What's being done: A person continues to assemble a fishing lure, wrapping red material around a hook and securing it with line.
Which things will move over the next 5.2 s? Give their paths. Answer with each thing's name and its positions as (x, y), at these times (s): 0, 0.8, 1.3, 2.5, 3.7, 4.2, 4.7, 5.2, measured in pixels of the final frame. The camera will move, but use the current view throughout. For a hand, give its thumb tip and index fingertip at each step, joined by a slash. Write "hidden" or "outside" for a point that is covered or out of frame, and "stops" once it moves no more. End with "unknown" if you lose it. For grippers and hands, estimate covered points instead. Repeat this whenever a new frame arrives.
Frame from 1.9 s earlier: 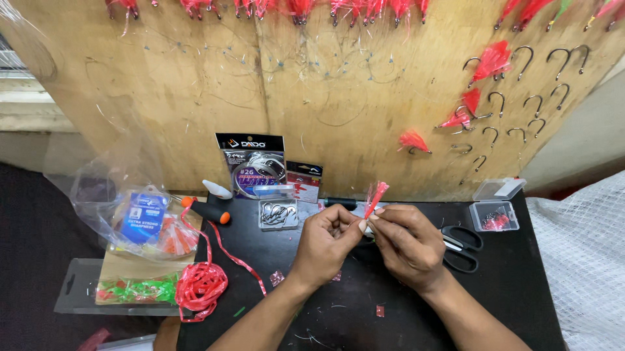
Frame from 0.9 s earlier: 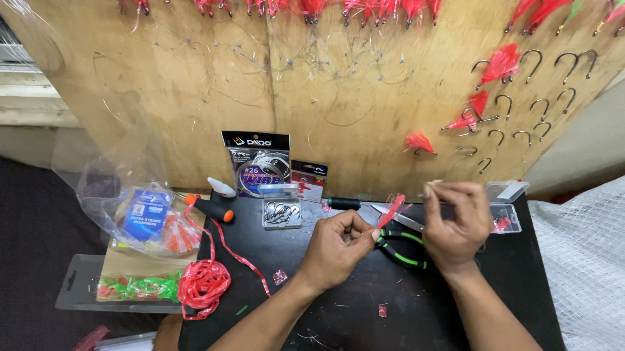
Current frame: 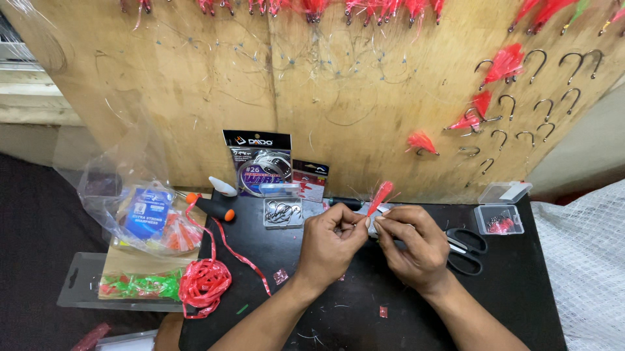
red tufted fishing lure: (378, 199) (377, 200) (381, 202) (391, 213) (376, 197) (379, 201) (381, 199) (374, 195)
thin needle pick: hidden hidden hidden (426, 190) hidden (382, 211) (411, 189) hidden
left hand: (368, 220)/(358, 231) (370, 222)/(361, 230) (373, 226)/(370, 228) (377, 234)/(373, 235) (367, 219)/(364, 220) (368, 223)/(365, 224) (370, 223)/(368, 223) (367, 217)/(363, 219)
right hand: (380, 224)/(379, 221) (377, 227)/(377, 222) (379, 219)/(380, 223) (421, 191)/(422, 194) (376, 217)/(373, 214) (382, 211)/(381, 208) (416, 191)/(411, 189) (375, 219)/(374, 215)

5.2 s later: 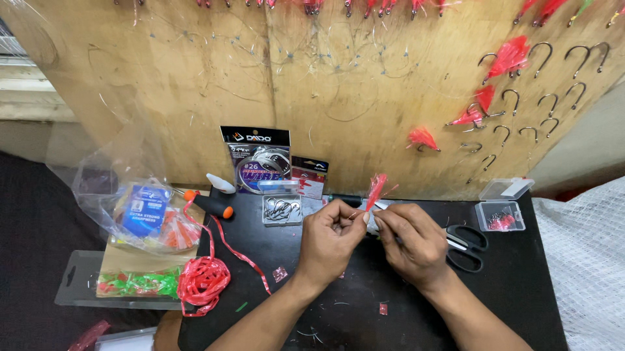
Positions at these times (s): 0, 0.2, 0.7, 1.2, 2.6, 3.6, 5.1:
red tufted fishing lure: (374, 193) (375, 194) (381, 200) (381, 202) (386, 194) (384, 194) (388, 203)
left hand: (367, 215)/(363, 217) (367, 216)/(363, 218) (370, 222)/(366, 224) (374, 223)/(369, 228) (371, 212)/(371, 209) (368, 214)/(369, 214) (376, 224)/(375, 225)
right hand: (376, 217)/(375, 213) (376, 215)/(374, 212) (386, 205)/(387, 201) (387, 204)/(388, 200) (381, 215)/(380, 213) (380, 216)/(379, 214) (402, 198)/(401, 195)

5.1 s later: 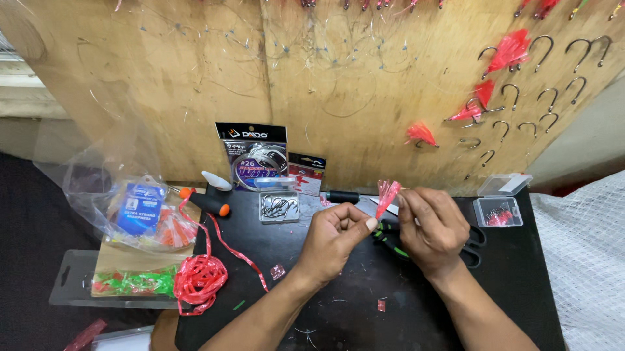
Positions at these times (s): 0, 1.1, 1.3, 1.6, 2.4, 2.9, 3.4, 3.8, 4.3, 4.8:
red tufted fishing lure: (386, 200) (375, 189) (375, 190) (374, 191) (386, 201) (376, 184) (377, 186) (377, 188) (371, 186) (364, 188)
left hand: (374, 221)/(373, 222) (363, 211)/(362, 209) (363, 212)/(361, 210) (360, 212)/(359, 212) (371, 222)/(366, 229) (363, 208)/(365, 208) (364, 208)/(366, 209) (366, 210)/(368, 212) (364, 210)/(365, 211) (362, 214)/(365, 216)
right hand: (400, 194)/(399, 191) (374, 211)/(373, 211) (373, 212)/(372, 210) (370, 212)/(370, 211) (408, 187)/(407, 186) (378, 210)/(377, 210) (376, 209)/(375, 209) (377, 211)/(375, 208) (374, 211)/(372, 210) (374, 213)/(372, 213)

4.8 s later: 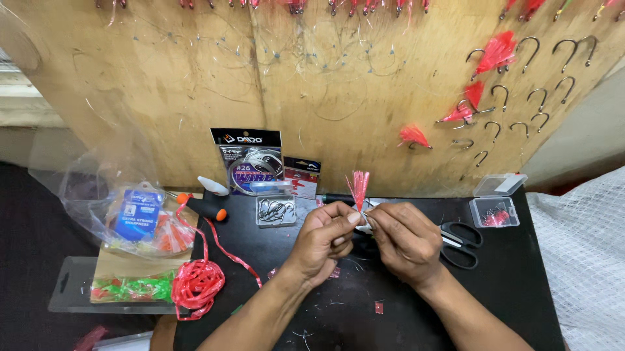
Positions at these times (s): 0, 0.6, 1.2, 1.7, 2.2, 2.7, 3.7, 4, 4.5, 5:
red tufted fishing lure: (359, 190) (366, 193) (379, 199) (371, 190) (370, 186) (369, 186) (359, 187) (358, 189) (365, 188) (369, 190)
thin needle pick: hidden hidden hidden (409, 181) (374, 206) (369, 205) (365, 212) (367, 211) (371, 210) hidden
right hand: (369, 215)/(366, 215) (370, 214)/(368, 214) (388, 197)/(387, 195) (416, 181)/(410, 180) (382, 210)/(378, 205) (374, 215)/(371, 211) (370, 216)/(365, 212) (368, 214)/(365, 212) (371, 210)/(373, 207) (366, 213)/(368, 211)

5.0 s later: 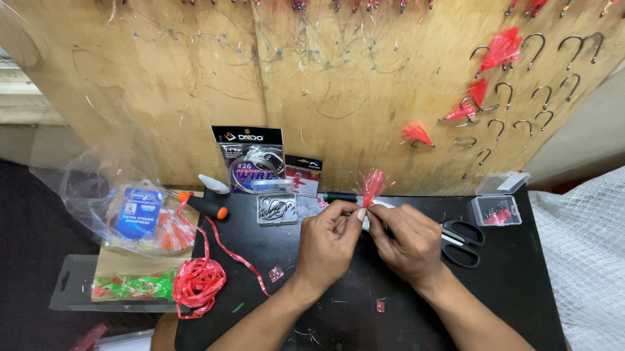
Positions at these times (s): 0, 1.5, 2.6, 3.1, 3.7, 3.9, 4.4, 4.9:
red tufted fishing lure: (371, 188) (383, 196) (366, 186) (366, 189) (373, 190) (377, 192) (381, 196) (382, 196)
left hand: (360, 214)/(364, 218) (370, 220)/(369, 231) (358, 212)/(360, 216) (359, 214)/(361, 218) (363, 215)/(365, 216) (365, 217)/(367, 217) (368, 222)/(370, 222) (369, 220)/(370, 223)
right hand: (368, 211)/(370, 209) (420, 184)/(422, 181) (367, 214)/(367, 213) (368, 214)/(365, 213) (372, 211)/(371, 208) (377, 205)/(378, 203) (392, 195)/(391, 195) (394, 192)/(394, 193)

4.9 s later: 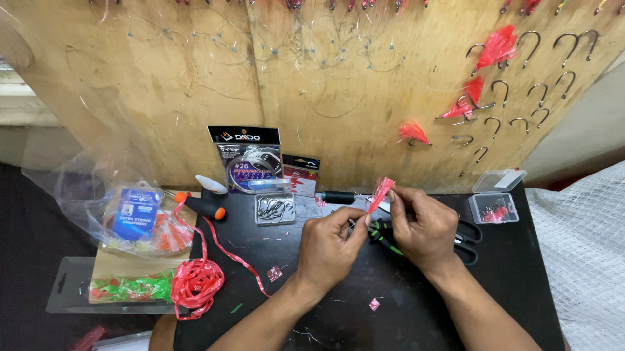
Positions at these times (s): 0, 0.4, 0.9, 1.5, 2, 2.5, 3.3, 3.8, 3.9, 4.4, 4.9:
red tufted fishing lure: (380, 195) (380, 195) (364, 184) (366, 186) (370, 190) (376, 195) (363, 183) stops
left hand: (367, 219)/(368, 221) (365, 221)/(366, 223) (353, 211)/(354, 211) (355, 213)/(356, 213) (359, 217)/(362, 217) (363, 219)/(366, 221) (352, 210)/(352, 210) stops
right hand: (392, 191)/(392, 191) (417, 179)/(415, 178) (364, 216)/(361, 214) (364, 214)/(363, 213) (367, 212)/(364, 211) (383, 201)/(382, 199) (365, 211)/(362, 209) stops

